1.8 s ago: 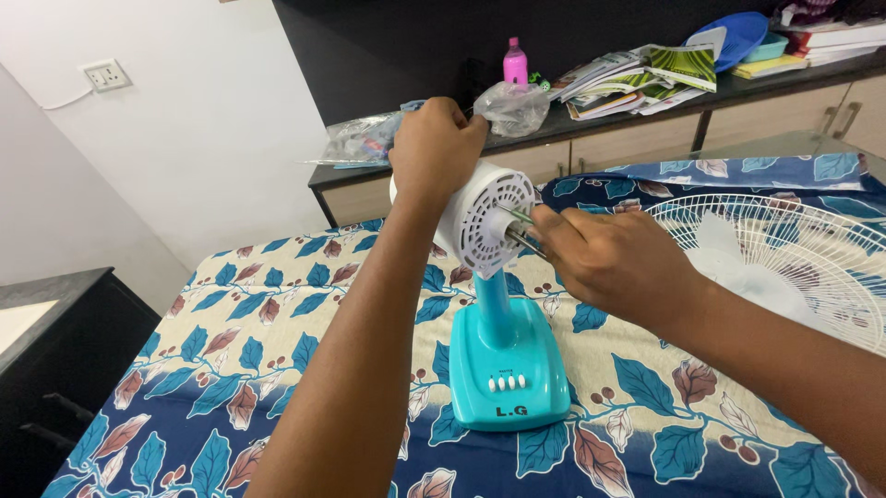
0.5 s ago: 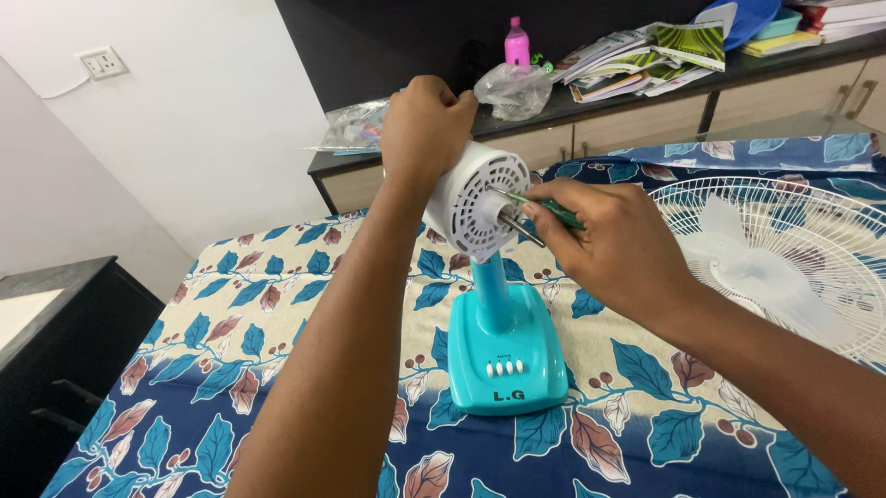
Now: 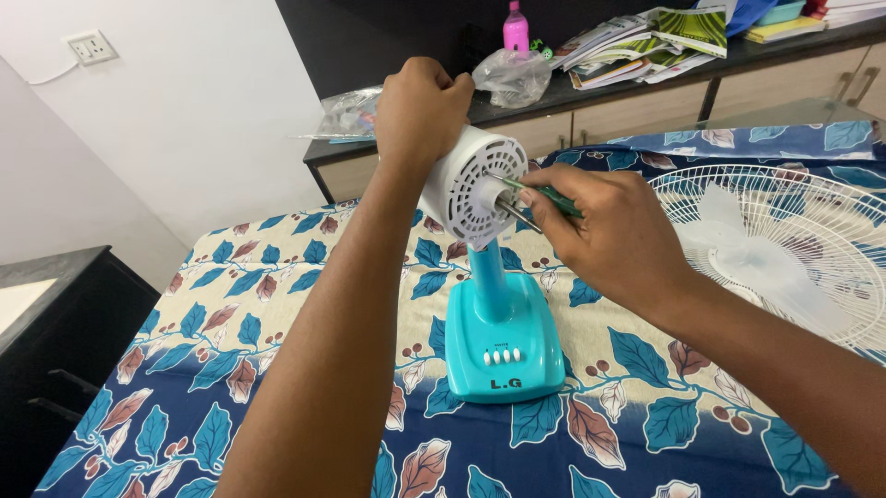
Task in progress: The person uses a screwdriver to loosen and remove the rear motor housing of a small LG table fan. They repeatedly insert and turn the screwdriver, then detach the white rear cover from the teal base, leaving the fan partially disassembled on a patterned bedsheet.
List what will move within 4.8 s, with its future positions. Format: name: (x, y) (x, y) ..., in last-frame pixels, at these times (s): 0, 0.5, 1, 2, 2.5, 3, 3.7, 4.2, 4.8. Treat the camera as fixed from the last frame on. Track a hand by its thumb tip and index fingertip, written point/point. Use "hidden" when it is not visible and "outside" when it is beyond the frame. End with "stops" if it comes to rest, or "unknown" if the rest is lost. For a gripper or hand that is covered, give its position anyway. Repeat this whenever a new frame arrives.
green screwdriver: (537, 192) (521, 190) (524, 187) (537, 193) (528, 184) (616, 333) (611, 340) (605, 346) hidden
small metal screw: hidden hidden hidden hidden hidden hidden (240, 411) (249, 400) (396, 330)
left hand: (460, 81)/(451, 104) (463, 84)/(452, 102) (465, 83)/(453, 98) (463, 82)/(451, 99) (471, 66)/(454, 75) (298, 320)/(295, 306) (256, 404)/(256, 385) (266, 402)/(247, 380) (391, 328)/(367, 305)
right hand: (529, 201)/(525, 183) (526, 212)/(549, 210) (532, 181)/(529, 219) (525, 193)/(533, 215) (548, 185)/(534, 212) (606, 335)/(611, 327) (606, 352)/(608, 331) (599, 354)/(603, 326) (534, 343)/(525, 320)

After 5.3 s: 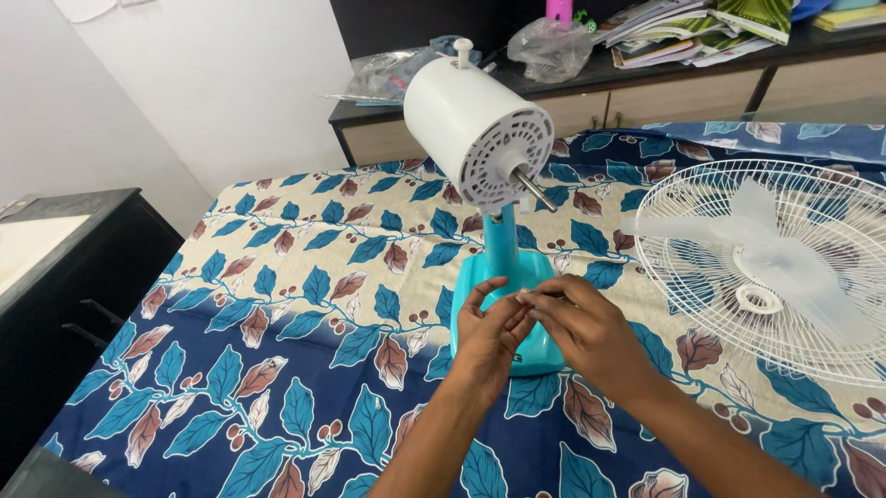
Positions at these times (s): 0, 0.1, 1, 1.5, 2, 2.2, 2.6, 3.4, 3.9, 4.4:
teal and white table fan: (500, 225) (500, 225) (502, 225) (498, 207) (494, 194) (492, 190) (487, 187) (485, 185) (485, 188) (489, 192)
small metal screw: (523, 296) (525, 296) (550, 310) (553, 331) (556, 326) (557, 322) (556, 323) (517, 116) (490, 104) (493, 105)
left hand: (516, 297)/(501, 280) (519, 298)/(503, 283) (513, 204)/(490, 106) (498, 184)/(483, 70) (487, 171)/(475, 50) (488, 165)/(469, 48) (484, 163)/(453, 52) (478, 160)/(435, 53) (481, 165)/(434, 61) (484, 169)/(444, 61)
right hand: (534, 318)/(522, 296) (536, 319)/(525, 297) (555, 322)/(546, 307) (559, 342)/(551, 333) (565, 341)/(557, 323) (566, 338)/(558, 321) (565, 338)/(558, 323) (521, 130)/(523, 112) (491, 116)/(494, 99) (493, 116)/(498, 109)

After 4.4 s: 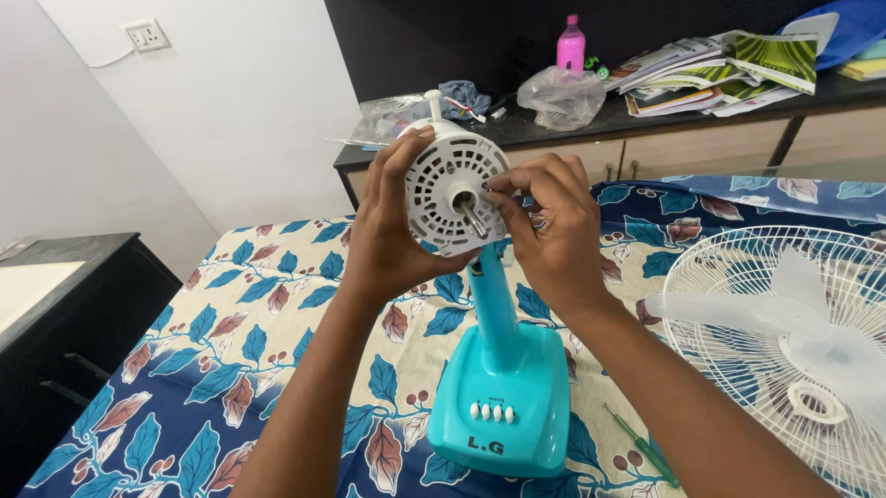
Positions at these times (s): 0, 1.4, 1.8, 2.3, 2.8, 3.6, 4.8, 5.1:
teal and white table fan: (486, 274) (488, 283) (488, 290) (493, 311) (492, 324) (488, 340) (493, 315) (491, 315)
green screwdriver: (641, 443) (641, 443) (641, 443) (641, 443) (641, 443) (655, 349) (588, 310) (591, 308)
small metal screw: (486, 188) (494, 197) (499, 204) (517, 229) (523, 251) hidden hidden hidden
left hand: (478, 251)/(428, 136) (488, 255)/(435, 147) (489, 264)/(440, 153) (496, 286)/(459, 184) (491, 304)/(454, 207) (497, 329)/(462, 199) (518, 138)/(494, 122) (515, 139)/(491, 126)
right hand: (487, 197)/(494, 189) (492, 201)/(509, 180) (497, 207)/(514, 176) (518, 236)/(535, 202) (529, 264)/(545, 220) (655, 367)/(641, 332) (578, 313)/(573, 276) (580, 311)/(576, 275)

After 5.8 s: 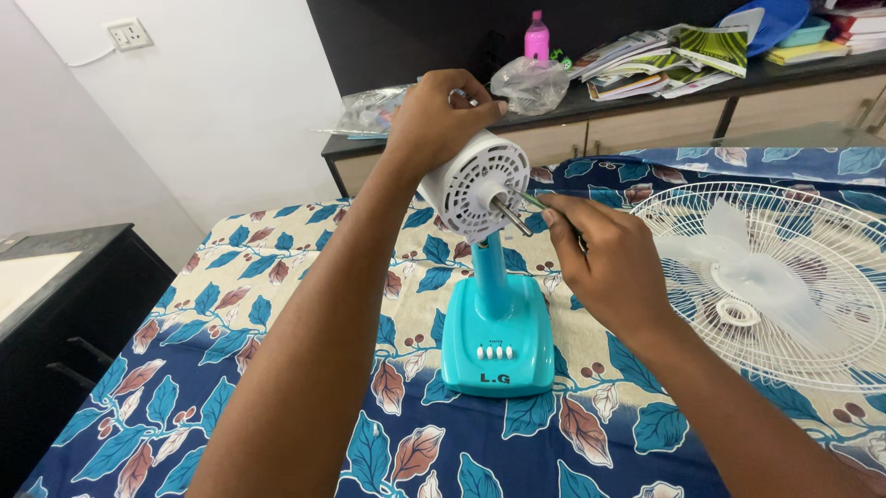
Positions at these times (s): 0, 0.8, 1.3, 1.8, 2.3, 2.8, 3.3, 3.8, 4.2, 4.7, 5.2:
green screwdriver: (548, 210) (541, 196) (553, 203) (550, 199) (562, 208) (553, 209) (555, 203) (548, 201) (540, 195) (536, 196) (553, 202)

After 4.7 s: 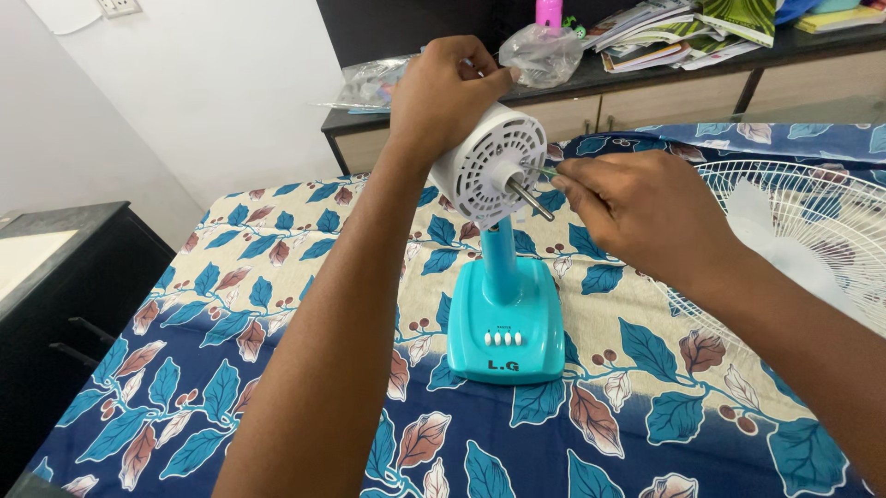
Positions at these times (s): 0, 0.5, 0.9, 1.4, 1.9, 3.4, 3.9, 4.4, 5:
green screwdriver: (555, 174) (572, 181) (570, 184) (558, 181) (559, 174) (557, 177) stops
right hand: (561, 186)/(560, 174) (567, 193)/(571, 178) (565, 195)/(571, 185) (561, 188)/(561, 203) (560, 185)/(580, 193) (567, 185)/(571, 195) (561, 189)/(567, 180) (556, 198)/(567, 185) (568, 196)/(565, 172)

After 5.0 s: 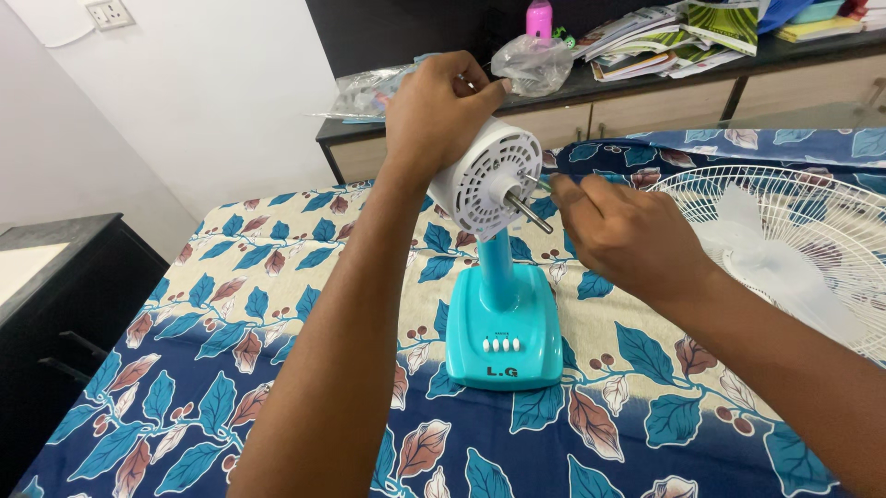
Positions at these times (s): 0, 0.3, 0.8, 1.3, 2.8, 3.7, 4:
green screwdriver: (547, 187) (548, 185) (547, 187) (550, 186) (579, 239) (597, 320) (594, 319)
left hand: (504, 89)/(480, 96) (503, 88)/(479, 94) (503, 88)/(481, 95) (497, 91)/(481, 91) (458, 47)/(429, 16) (244, 391)/(240, 371) (279, 376)/(272, 369)
right hand: (562, 204)/(559, 180) (556, 202)/(543, 203) (566, 208)/(566, 184) (558, 204)/(553, 202) (578, 248)/(571, 252) (594, 330)/(594, 314) (597, 329)/(597, 314)

